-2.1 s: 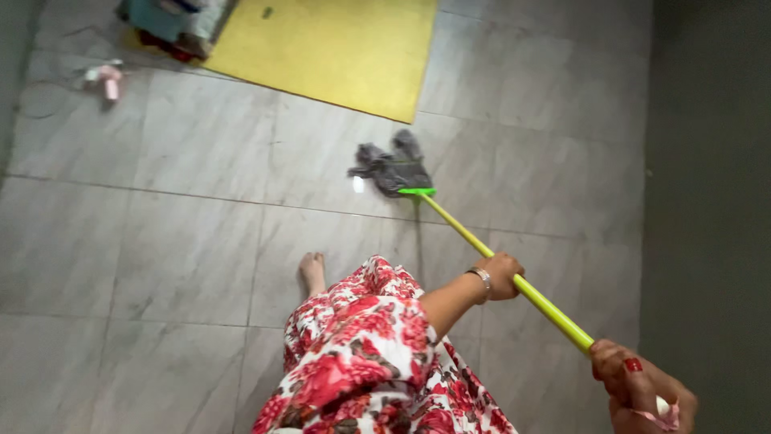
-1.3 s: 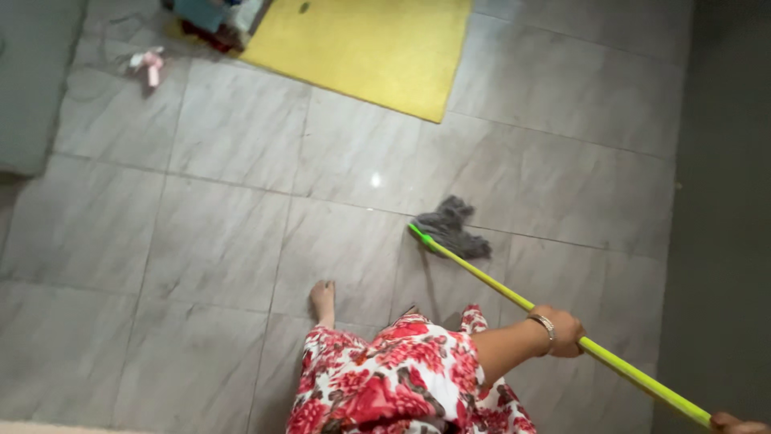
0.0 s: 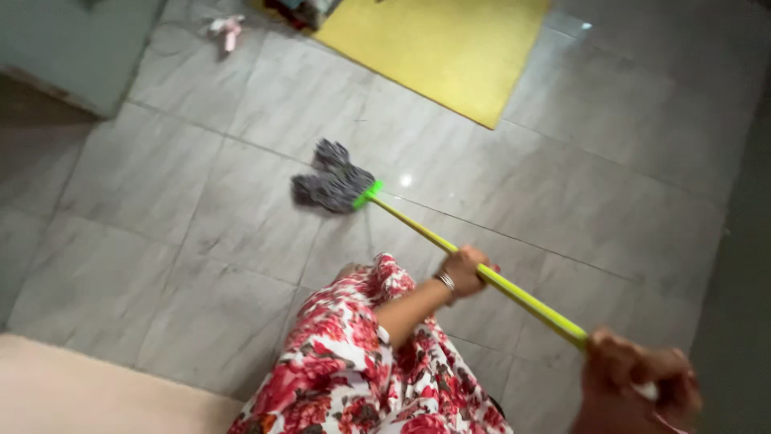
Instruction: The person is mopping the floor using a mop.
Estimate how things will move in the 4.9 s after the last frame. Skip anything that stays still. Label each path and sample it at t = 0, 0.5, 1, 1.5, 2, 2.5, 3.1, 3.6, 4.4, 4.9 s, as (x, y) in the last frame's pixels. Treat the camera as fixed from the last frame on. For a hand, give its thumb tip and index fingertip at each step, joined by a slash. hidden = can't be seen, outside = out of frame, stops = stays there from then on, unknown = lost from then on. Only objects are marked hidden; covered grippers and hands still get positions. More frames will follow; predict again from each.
mop with yellow-green handle and grey strings: (440, 242) (549, 271) (486, 278) (337, 215) (283, 230) (478, 274) (558, 311) (426, 278) (334, 259) (512, 284)
left hand: (498, 268)/(485, 274) (575, 335)/(573, 328) (544, 350)/(544, 345) (406, 239)/(402, 237) (358, 239)/(349, 246) (530, 310)/(519, 315) (598, 380)/(584, 372) (484, 316)/(484, 311) (412, 270)/(405, 227) (578, 352)/(590, 300)
right hand: (686, 367)/(636, 380) (655, 401)/(648, 414) (649, 393)/(634, 411) (538, 275)/(514, 294) (422, 307)/(427, 325) (708, 423)/outside outside (678, 400)/(636, 380) (525, 332)/(533, 354) (764, 431)/outside

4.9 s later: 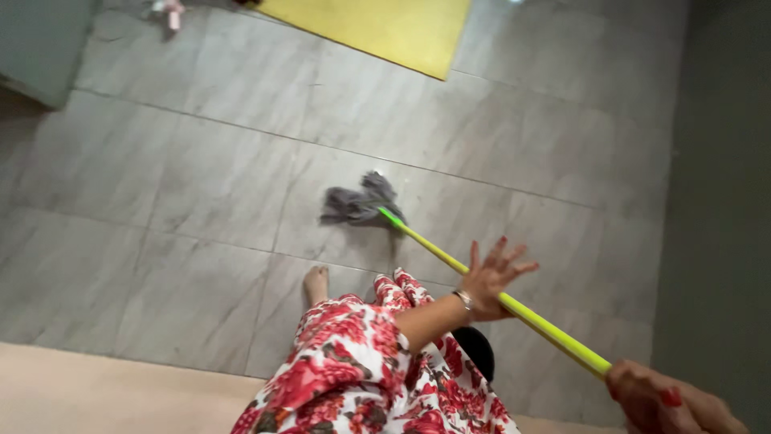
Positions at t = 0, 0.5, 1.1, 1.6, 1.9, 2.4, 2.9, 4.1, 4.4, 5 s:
mop with yellow-green handle and grey strings: (451, 260) (523, 291) (365, 260) (202, 252) (298, 253) (487, 280) (505, 263) (317, 230) (411, 237) (562, 262)
left hand: (524, 317)/(532, 266) (566, 351)/(566, 332) (426, 282)/(427, 276) (276, 249)/(267, 250) (359, 256)/(357, 258) (543, 318)/(534, 319) (543, 311)/(532, 305) (368, 243)/(372, 240) (460, 264)/(464, 261) (575, 308)/(577, 299)
right hand: (664, 379)/(649, 406) (664, 389)/(659, 378) (574, 318)/(554, 297) (327, 285)/(330, 304) (500, 288)/(478, 307) (692, 383)/(679, 396) (643, 406)/(615, 402) (490, 309)/(489, 327) (645, 354)/(609, 361) (677, 403)/(660, 413)

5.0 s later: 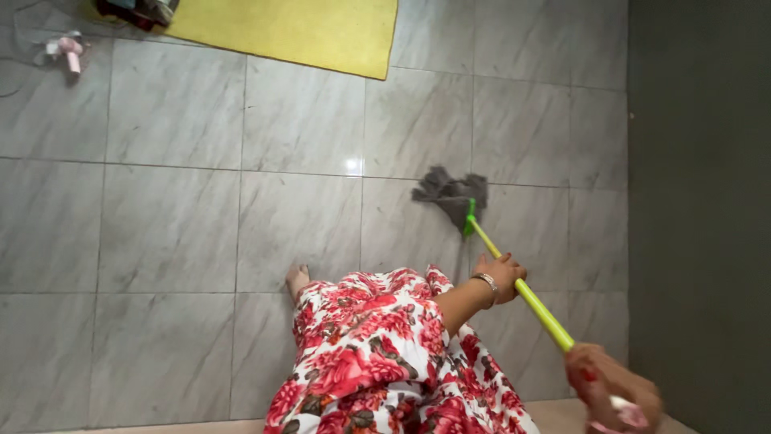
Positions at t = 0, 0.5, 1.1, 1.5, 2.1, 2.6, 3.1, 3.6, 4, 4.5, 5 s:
mop with yellow-green handle and grey strings: (494, 250) (434, 236) (201, 217) (229, 208) (477, 237) (508, 234) (353, 210) (184, 191) (278, 206) (453, 203) (499, 242)
left hand: (519, 292)/(520, 283) (486, 270)/(476, 271) (257, 212)/(261, 212) (299, 206)/(291, 207) (534, 268)/(521, 273) (540, 277)/(533, 271) (419, 233)/(410, 236) (254, 192)/(250, 190) (341, 210)/(340, 212) (489, 246)/(486, 243) (528, 286)/(519, 284)
right hand: (595, 369)/(584, 382) (606, 374)/(594, 386) (300, 288)/(296, 288) (381, 258)/(361, 258) (671, 366)/(646, 369) (585, 337)/(581, 352) (487, 361)/(492, 357) (307, 235)/(312, 246) (434, 267)/(425, 281) (610, 334)/(588, 351) (576, 353)/(564, 374)

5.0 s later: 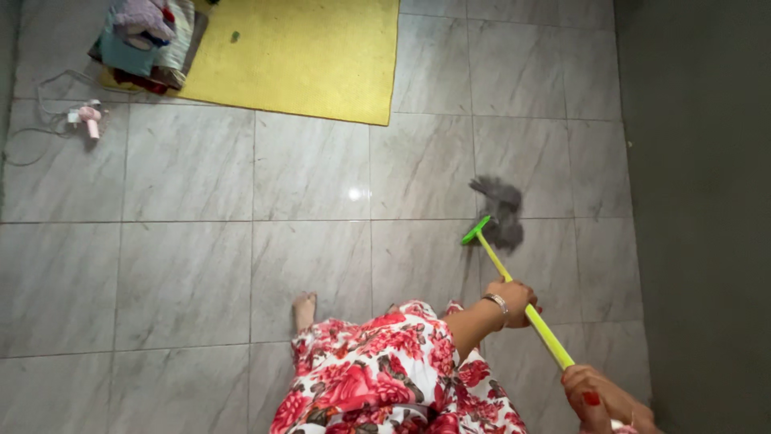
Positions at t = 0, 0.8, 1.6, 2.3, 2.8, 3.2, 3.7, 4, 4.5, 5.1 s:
mop with yellow-green handle and grey strings: (504, 272) (262, 238) (356, 272) (532, 289) (466, 285) (350, 256) (271, 294) (320, 284) (487, 287) (554, 303)
left hand: (537, 315)/(528, 313) (316, 251)/(316, 247) (407, 278)/(401, 284) (566, 337)/(556, 332) (516, 331)/(515, 319) (404, 261)/(397, 265) (319, 291)/(315, 296) (365, 286)/(361, 291) (524, 327)/(520, 323) (586, 354)/(584, 346)
right hand: (587, 383)/(578, 406) (378, 290)/(360, 279) (512, 346)/(499, 359) (642, 413)/(630, 417) (609, 379)/(614, 380) (504, 324)/(465, 309) (391, 323)/(382, 329) (458, 318)/(442, 322) (682, 394)/(659, 423) (689, 424)/(692, 428)

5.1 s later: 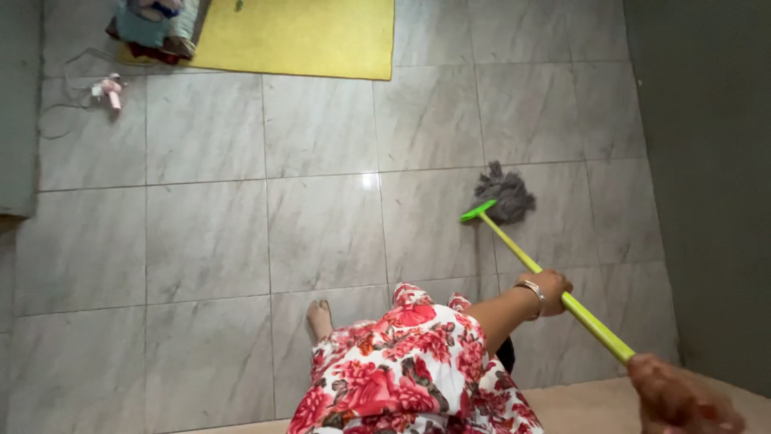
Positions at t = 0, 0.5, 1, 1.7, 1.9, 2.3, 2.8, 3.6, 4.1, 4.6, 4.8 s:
mop with yellow-green handle and grey strings: (528, 260) (392, 239) (240, 231) (417, 231) (486, 224) (574, 227) (501, 237) (275, 246) (425, 243) (595, 231) (600, 234)
left hand: (566, 309)/(565, 300) (445, 261)/(445, 255) (297, 234)/(296, 229) (462, 236)/(452, 250) (529, 246)/(517, 256) (613, 269)/(598, 268) (566, 269)/(561, 268) (330, 250)/(328, 251) (473, 259)/(468, 264) (628, 282)/(617, 279) (631, 295)/(628, 289)
right hand: (653, 382)/(657, 385) (574, 326)/(550, 330) (336, 251)/(342, 270) (574, 273)/(568, 298) (659, 292)/(647, 316) (679, 299)/(659, 306) (727, 299)/(713, 323) (385, 267)/(390, 286) (612, 280)/(586, 298) (727, 312)/(723, 330) (739, 315)/(724, 328)

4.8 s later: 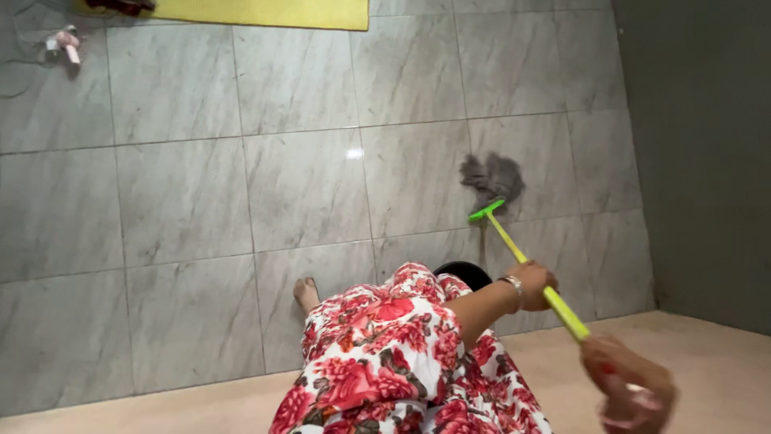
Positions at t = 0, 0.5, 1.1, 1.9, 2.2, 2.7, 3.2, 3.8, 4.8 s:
mop with yellow-green handle and grey strings: (516, 251) (413, 277) (204, 289) (467, 285) (546, 262) (522, 264) (326, 280) (284, 273) (417, 287)
left hand: (554, 304)/(553, 297) (490, 302)/(485, 298) (276, 287)/(275, 282) (532, 315)/(523, 313) (581, 311)/(577, 307) (575, 311)/(571, 302) (394, 288)/(396, 283) (346, 273)/(347, 270) (482, 316)/(477, 310)
right hand: (611, 364)/(601, 371) (593, 356)/(573, 343) (317, 318)/(318, 328) (711, 369)/(676, 363) (682, 356)/(666, 366) (708, 372)/(675, 375) (491, 325)/(492, 332) (415, 295)/(400, 297) (551, 405)/(547, 427)

